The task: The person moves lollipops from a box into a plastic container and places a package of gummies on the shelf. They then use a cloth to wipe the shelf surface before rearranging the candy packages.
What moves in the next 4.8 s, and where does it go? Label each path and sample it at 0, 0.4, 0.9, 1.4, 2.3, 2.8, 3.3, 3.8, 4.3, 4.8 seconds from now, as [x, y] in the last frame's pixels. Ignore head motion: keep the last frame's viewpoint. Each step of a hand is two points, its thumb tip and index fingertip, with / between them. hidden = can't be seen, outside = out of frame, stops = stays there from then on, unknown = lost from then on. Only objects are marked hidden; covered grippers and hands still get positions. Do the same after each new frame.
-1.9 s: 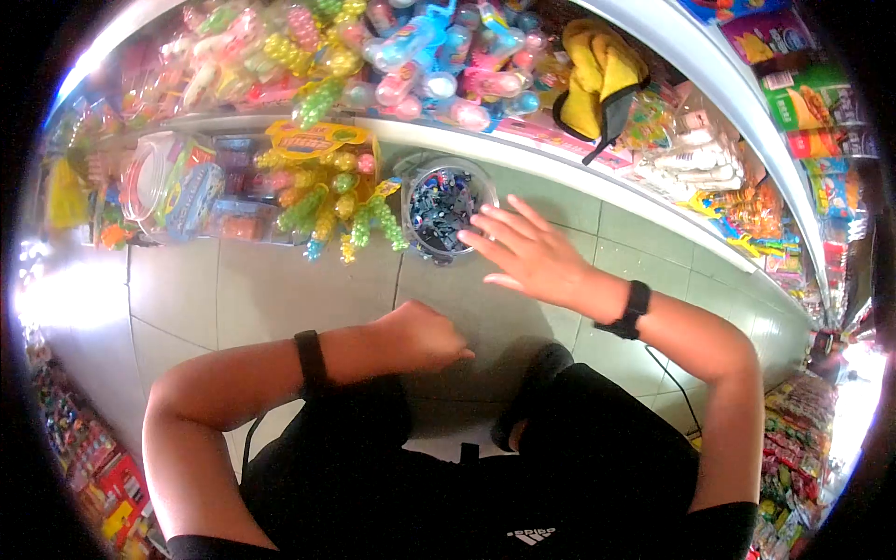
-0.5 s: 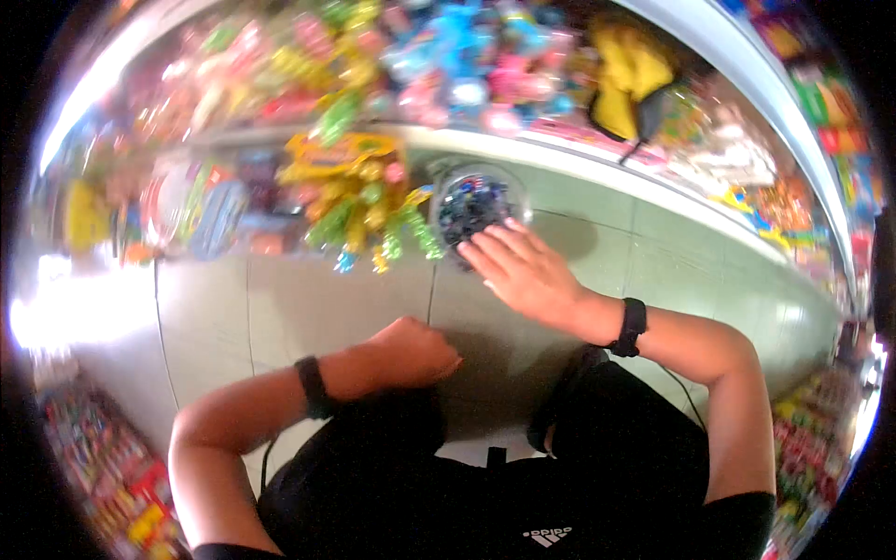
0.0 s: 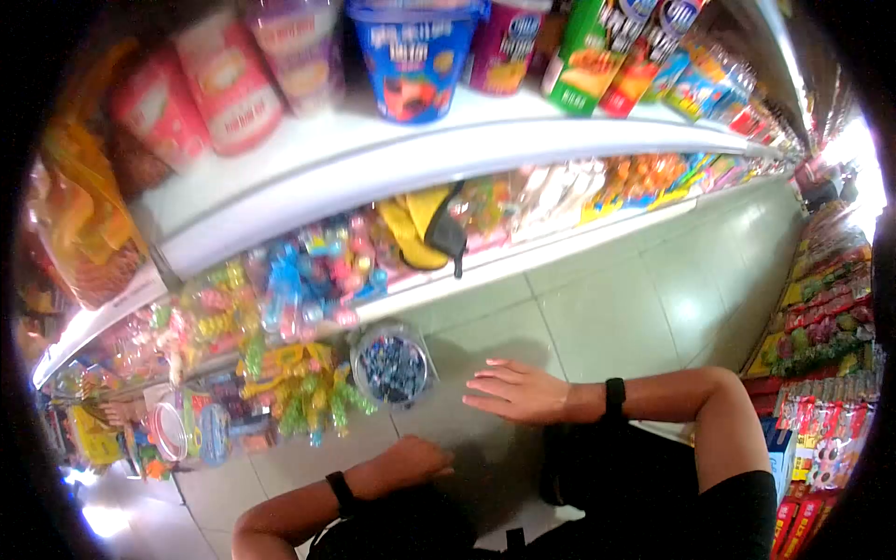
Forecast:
clear plastic candy jar: [391, 365] [391, 365] [391, 365] [442, 384] [554, 321] [588, 276] [627, 264] [643, 256] [599, 277] [602, 267]
yellow and grey cloth: [424, 227] [413, 209] [497, 328] [500, 417] [578, 363] [608, 315] [644, 301] [658, 290] [609, 322] [585, 321]
left hand: [448, 459]/[440, 451] [464, 461]/[440, 459] [425, 407]/[420, 378] [441, 429]/[444, 425] [446, 446]/[453, 434] [426, 455]/[429, 447] [408, 463]/[410, 458] [404, 456]/[405, 454] [412, 451]/[412, 450] [424, 414]/[421, 409]
right hand: [495, 395]/[464, 390] [424, 224]/[415, 169] [512, 327]/[501, 319] [514, 404]/[485, 398] [570, 358]/[580, 347] [597, 296]/[610, 289] [636, 272]/[648, 272] [649, 265]/[661, 264] [600, 301]/[613, 296] [586, 297]/[568, 272]

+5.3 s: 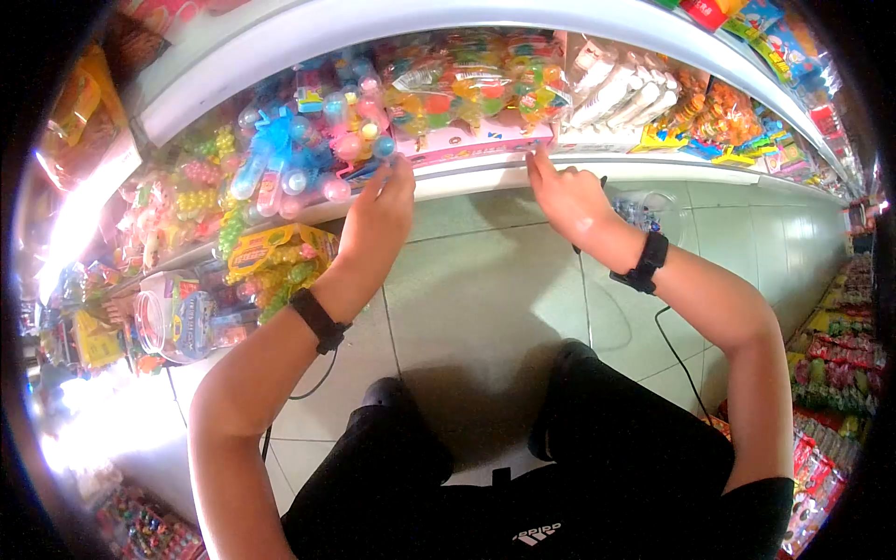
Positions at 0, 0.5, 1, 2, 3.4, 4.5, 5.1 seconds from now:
yellow and grey cloth: [578, 244] [596, 234] [573, 228] [571, 217] [578, 249] [549, 196] [576, 262]
pink box of wrapped lollipops: [472, 95] [477, 97] [471, 95] [483, 99] [498, 98] [483, 107] [501, 128]
left hand: [393, 209]/[405, 169] [386, 210]/[400, 175] [403, 208]/[415, 174] [425, 206]/[432, 171] [445, 216]/[455, 175] [440, 184]/[437, 157] [443, 215]/[433, 185]
right hand: [558, 188]/[534, 147] [572, 172]/[568, 142] [570, 174]/[561, 150] [574, 176]/[554, 129] [572, 176]/[561, 135] [555, 162]/[549, 143] [580, 223]/[578, 191]

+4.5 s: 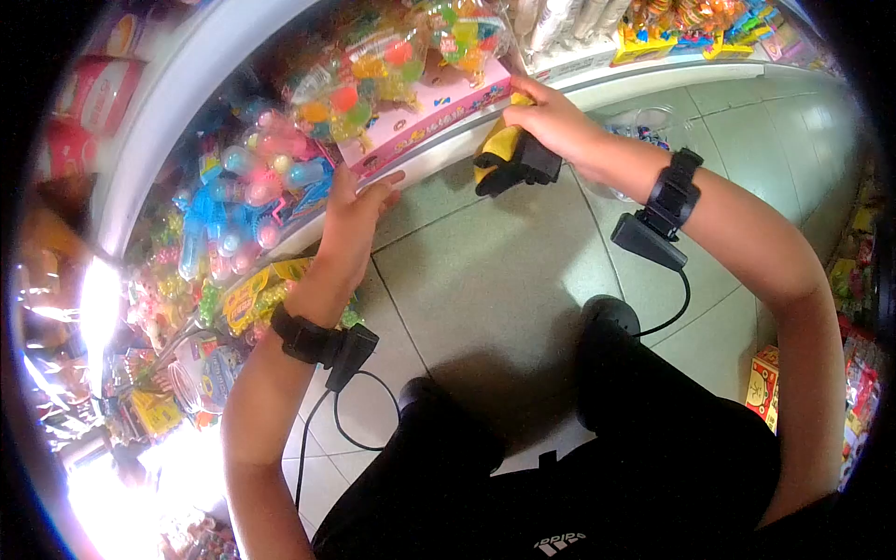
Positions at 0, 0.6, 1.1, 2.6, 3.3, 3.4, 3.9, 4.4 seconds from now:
yellow and grey cloth: [512, 151] [563, 221] [554, 182] hidden [423, 44] [419, 42] [359, 129] [398, 92]
pink box of wrapped lollipops: [399, 81] [419, 97] [419, 91] [486, 309] [478, 313] stops
left hand: [385, 180]/[377, 151] [388, 216]/[376, 184] [362, 182]/[374, 175] [461, 364]/[469, 343] [417, 368]/[422, 360] [406, 376]/[413, 367] [398, 393]/[408, 380] [388, 376]/[397, 366]
right hand: [502, 111]/[495, 89] [553, 174]/[543, 135] [531, 118]/[520, 134] [567, 316]/[564, 300] [410, 74]/[402, 51] [398, 60]/[396, 44] [375, 159]/[357, 139] [399, 113]/[398, 102]

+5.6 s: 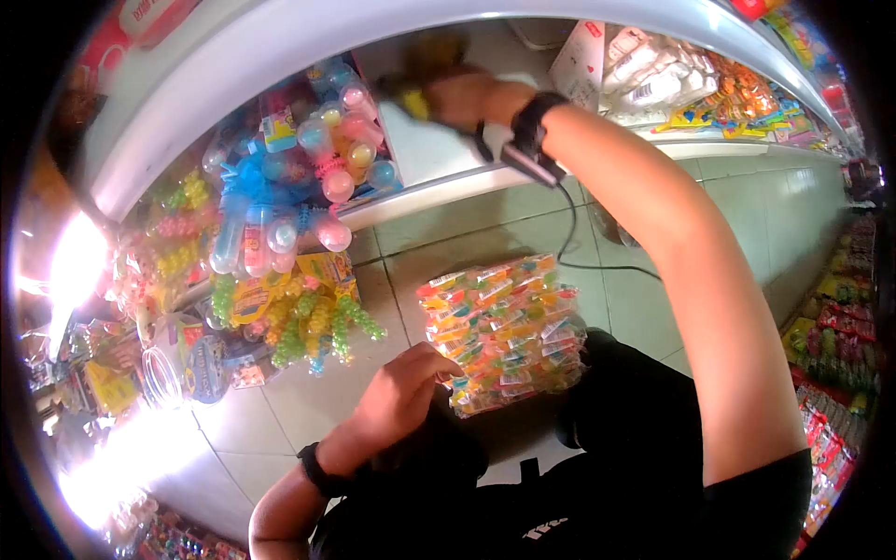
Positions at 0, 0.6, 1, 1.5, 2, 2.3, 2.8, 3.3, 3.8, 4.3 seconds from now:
yellow and grey cloth: [426, 77] [598, 287] [589, 245] [519, 366] [518, 325] [529, 166] [506, 129] [497, 162] [503, 128] [482, 125]
left hand: [428, 373]/[453, 368] [416, 368]/[444, 364] [427, 371]/[441, 348] [460, 370]/[430, 378] [543, 427]/[544, 394] [490, 409]/[494, 382] [433, 404]/[436, 385] [438, 418]/[445, 406] [422, 424]/[427, 414] [480, 348]/[492, 319]
right hand: [437, 105]/[433, 97] [595, 232]/[622, 208] [601, 245]/[590, 204] [598, 354]/[599, 310] [545, 415]/[495, 353] [540, 118]/[517, 115] [534, 156]/[525, 142] [498, 160]/[516, 160] [481, 137]/[491, 103] [465, 143]/[471, 102]

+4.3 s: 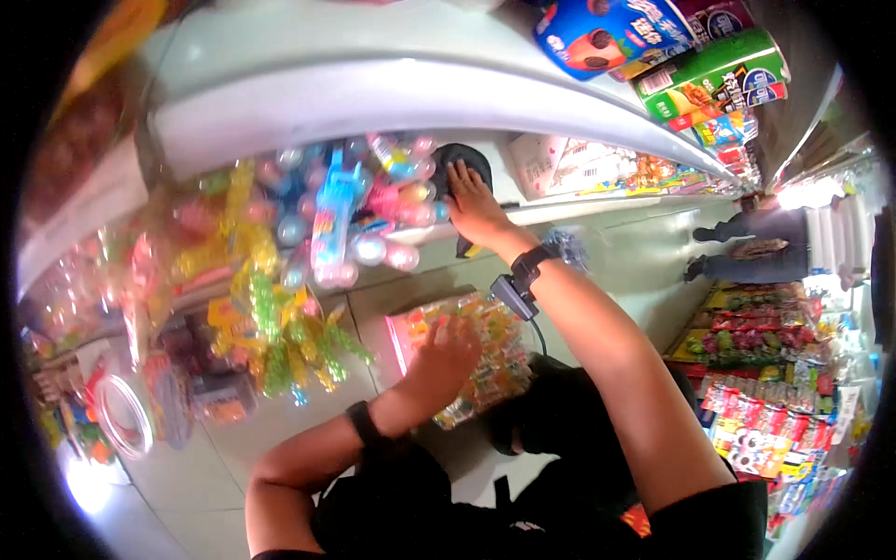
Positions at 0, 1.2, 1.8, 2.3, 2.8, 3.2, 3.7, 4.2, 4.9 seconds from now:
yellow and grey cloth: [461, 175] [458, 184] [490, 180] [453, 171] [460, 170] [456, 145] [435, 140] [447, 179] [424, 134]
left hand: [462, 355]/[470, 330] [422, 441]/[431, 419] [396, 471]/[405, 457] [389, 455]/[397, 441] [401, 446]/[416, 435] [404, 433]/[415, 420] [443, 459]/[444, 452] [473, 452]/[484, 443] [487, 481]/[489, 473]
right hand: [446, 187]/[453, 154] [443, 185]/[455, 156] [467, 190]/[482, 163] [426, 189]/[416, 158] [438, 203]/[428, 178] [447, 158]/[450, 133] [442, 147]/[426, 128] [454, 213]/[436, 188] [403, 165]/[400, 139]

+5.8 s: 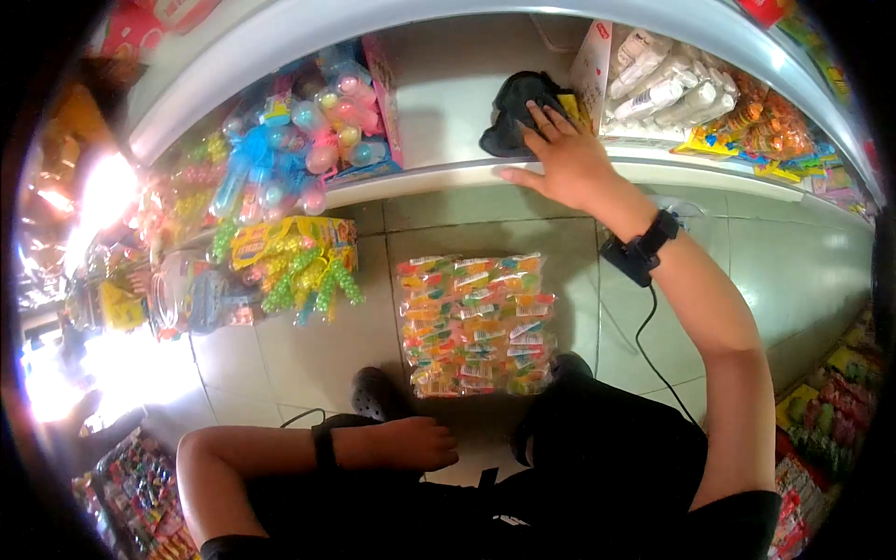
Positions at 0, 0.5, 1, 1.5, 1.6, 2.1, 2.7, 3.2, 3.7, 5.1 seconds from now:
yellow and grey cloth: [526, 115] [442, 46] [478, 133] [600, 268] [594, 290] [584, 320] [584, 323] [585, 322] [601, 314] [601, 314]
left hand: [432, 458]/[451, 451] [414, 460]/[436, 453] [435, 451]/[455, 446] [433, 455]/[444, 447] [432, 443]/[445, 434] [435, 276]/[430, 245] [424, 258]/[431, 238] [417, 264]/[423, 248] [409, 277]/[423, 241] [408, 331]/[407, 322]
right hand: [501, 169]/[517, 118] [405, 63]/[414, 32] [474, 166]/[462, 146] [606, 277]/[606, 261] [605, 301]/[607, 290] [589, 324]/[594, 316] [591, 328]/[592, 324] [592, 327]/[596, 323] [589, 281]/[586, 269] [539, 314]/[543, 297]

